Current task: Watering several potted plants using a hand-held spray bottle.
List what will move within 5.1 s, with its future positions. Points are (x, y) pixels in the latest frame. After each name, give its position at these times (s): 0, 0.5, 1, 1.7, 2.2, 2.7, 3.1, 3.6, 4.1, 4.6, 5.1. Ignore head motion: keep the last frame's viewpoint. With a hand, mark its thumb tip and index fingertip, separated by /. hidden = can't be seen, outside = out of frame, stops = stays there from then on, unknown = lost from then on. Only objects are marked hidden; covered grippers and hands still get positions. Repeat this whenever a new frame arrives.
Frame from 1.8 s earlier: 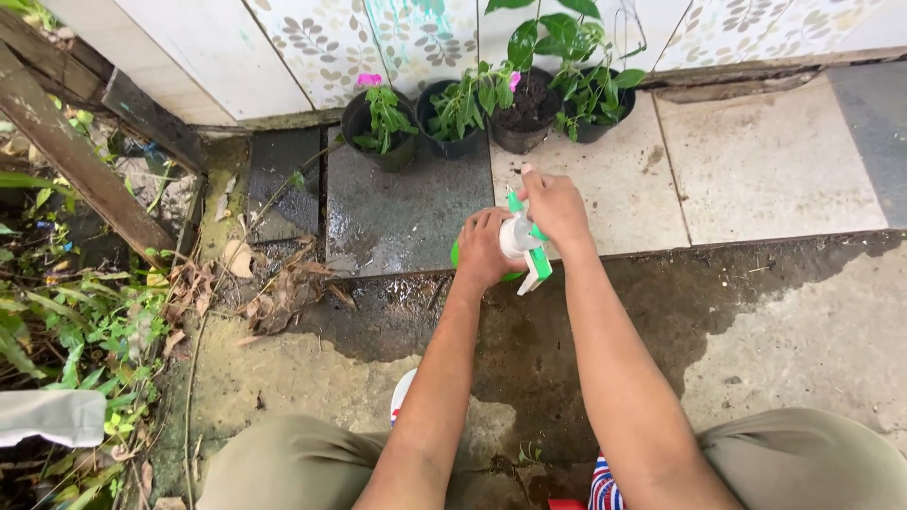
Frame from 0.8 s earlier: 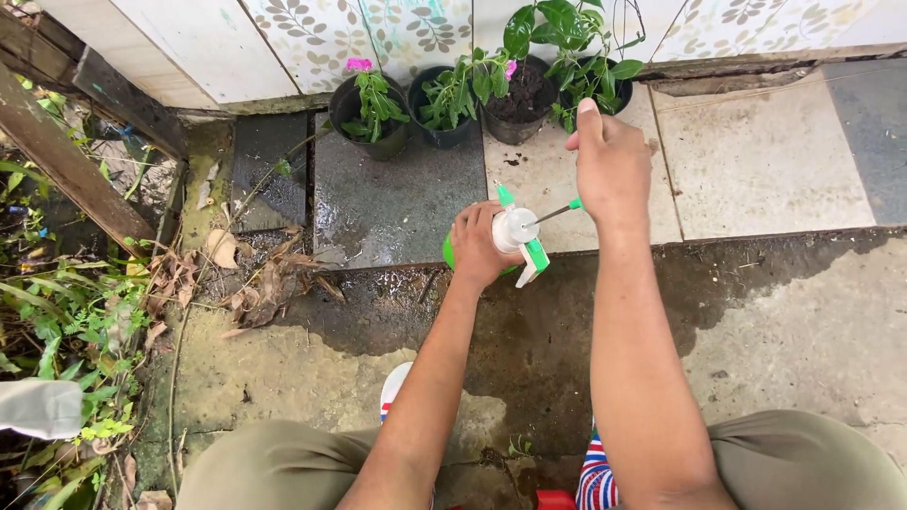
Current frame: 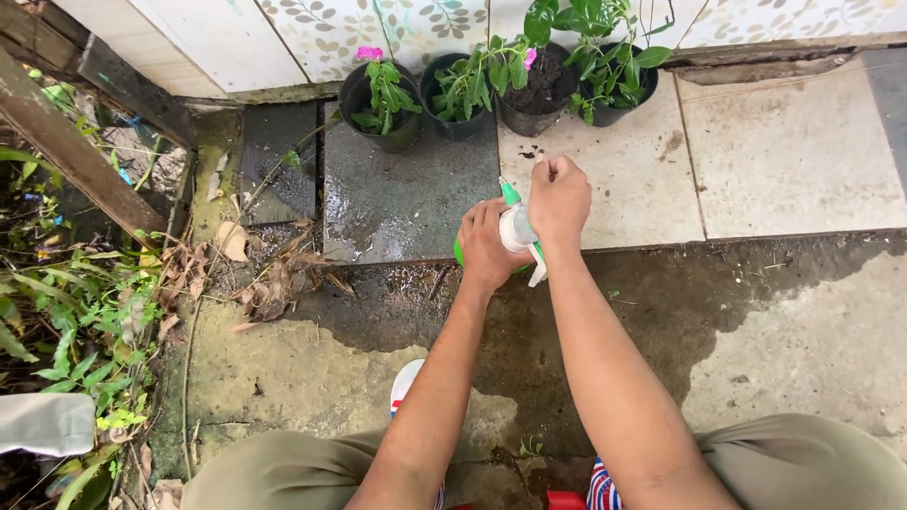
left hand: (538, 254)/(508, 211) (538, 264)/(519, 215) (539, 263)/(527, 211) (536, 260)/(513, 211) (515, 255)/(492, 212) (519, 255)/(490, 208) stops
right hand: (542, 166)/(537, 181) (552, 168)/(537, 203) (651, 99)/(598, 171) (537, 157)/(539, 186) (479, 145)/(478, 193) (475, 99)/(496, 155) (481, 146)/(490, 170) (501, 168)/(492, 195) (536, 99)/(525, 175) (518, 130)/(513, 159) (504, 169)/(512, 197)

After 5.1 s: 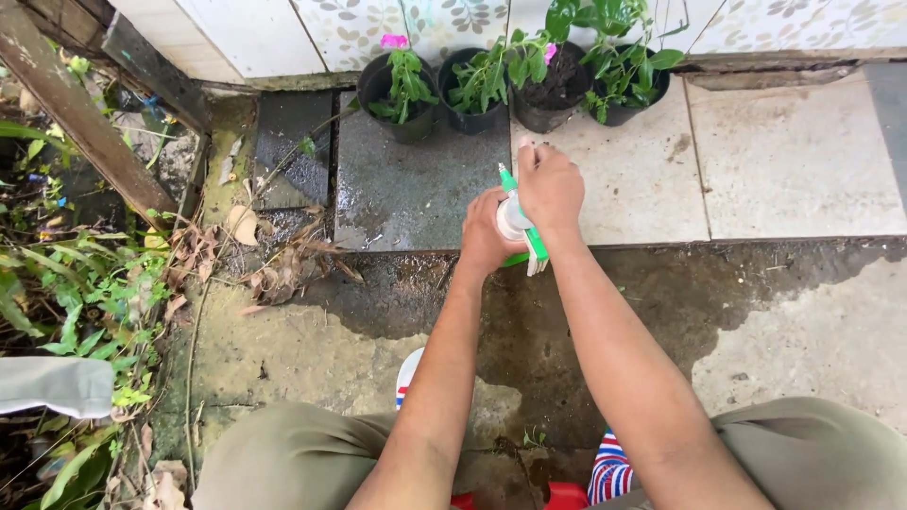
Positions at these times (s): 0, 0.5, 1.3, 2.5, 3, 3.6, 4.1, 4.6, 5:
green and white pump spray bottle: (512, 221) (518, 224) (515, 215) (519, 227) (508, 226) (519, 220) (538, 220) (526, 222) (523, 221)
left hand: (533, 243)/(509, 198) (533, 246)/(510, 198) (533, 240)/(506, 194) (533, 247)/(511, 200) (537, 238)/(509, 192) (539, 245)/(521, 196) (551, 244)/(534, 196) (552, 244)/(528, 199) (546, 246)/(526, 199)
right hand: (523, 153)/(528, 181) (585, 97)/(560, 162) (542, 116)/(541, 83) (553, 155)/(536, 96) (506, 158)/(511, 134) (545, 189)/(516, 167) (627, 130)/(598, 90) (533, 161)/(541, 151) (540, 191)/(530, 165)

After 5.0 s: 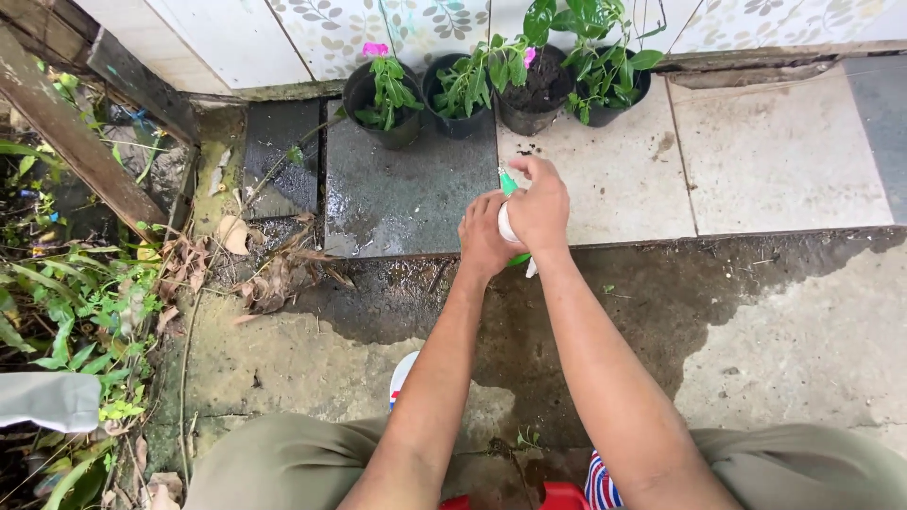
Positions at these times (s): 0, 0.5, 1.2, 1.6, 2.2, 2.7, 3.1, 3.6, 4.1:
right hand: (522, 194)/(511, 168) (546, 203)/(541, 159) (580, 167)/(559, 152) (547, 168)/(540, 163) (535, 209)/(526, 174) (603, 181)/(582, 130) (599, 174)/(567, 141) (536, 193)/(516, 179) (559, 206)/(545, 175)

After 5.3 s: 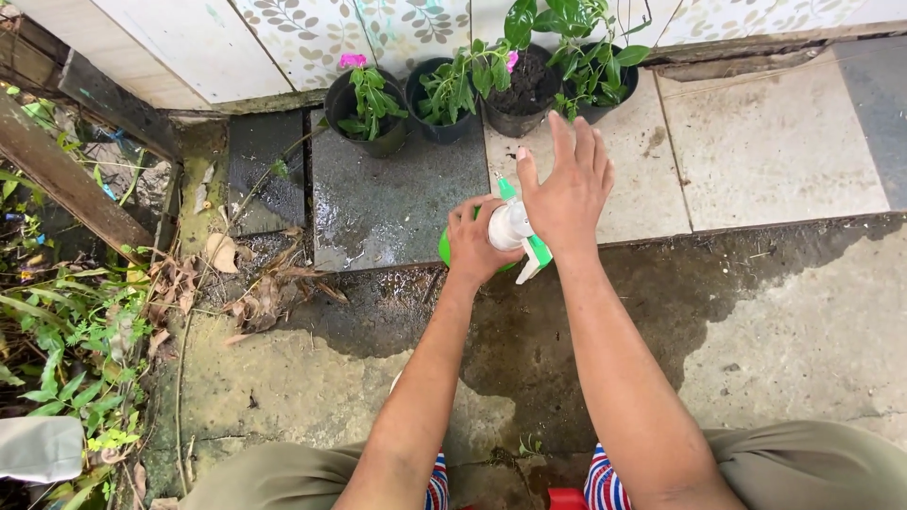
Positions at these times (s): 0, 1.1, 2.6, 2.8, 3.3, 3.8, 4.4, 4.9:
right hand: (522, 156)/(553, 118) (575, 207)/(576, 157) (523, 203)/(520, 174) (534, 214)/(529, 176) (589, 202)/(587, 129) (567, 176)/(553, 145) (525, 194)/(525, 180) (552, 217)/(550, 181)

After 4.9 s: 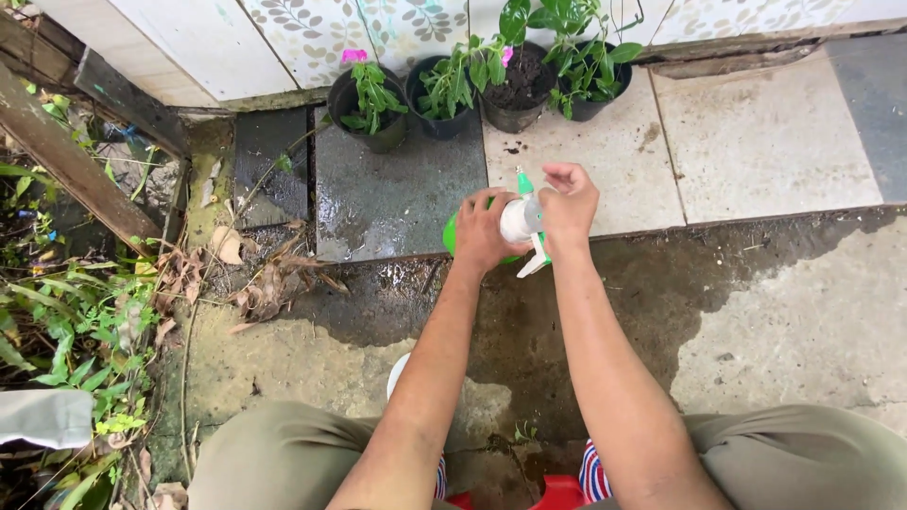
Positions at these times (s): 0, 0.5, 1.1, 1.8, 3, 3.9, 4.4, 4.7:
right hand: (547, 204)/(545, 170) (589, 190)/(597, 137) (575, 152)/(561, 140) (525, 178)/(520, 165) (589, 165)/(566, 127) (549, 202)/(544, 164) (622, 180)/(622, 117) (592, 176)/(574, 129)

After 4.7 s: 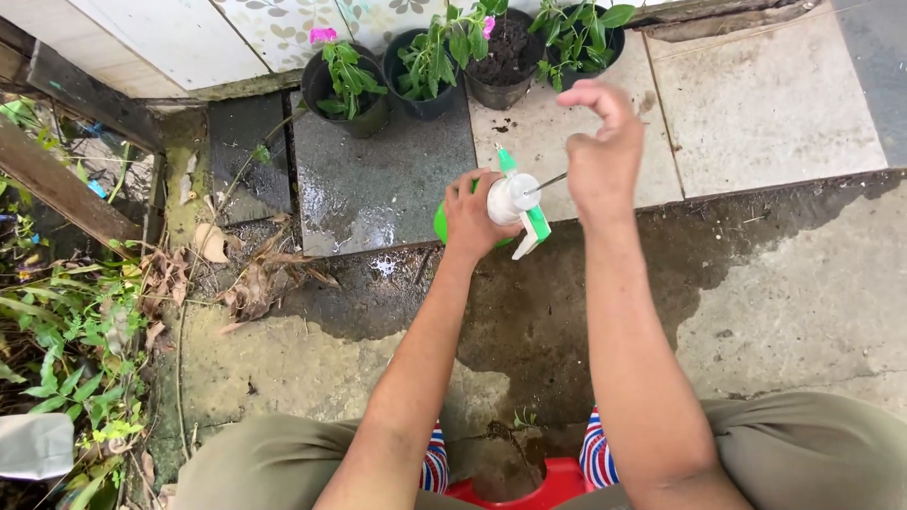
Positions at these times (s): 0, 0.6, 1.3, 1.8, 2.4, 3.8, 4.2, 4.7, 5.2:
right hand: (581, 157)/(560, 107) (530, 186)/(507, 165) (613, 168)/(604, 126) (551, 168)/(530, 155) (553, 185)/(538, 162) (526, 184)/(507, 159) (582, 174)/(568, 134) (571, 150)/(546, 122) (530, 173)/(508, 153)

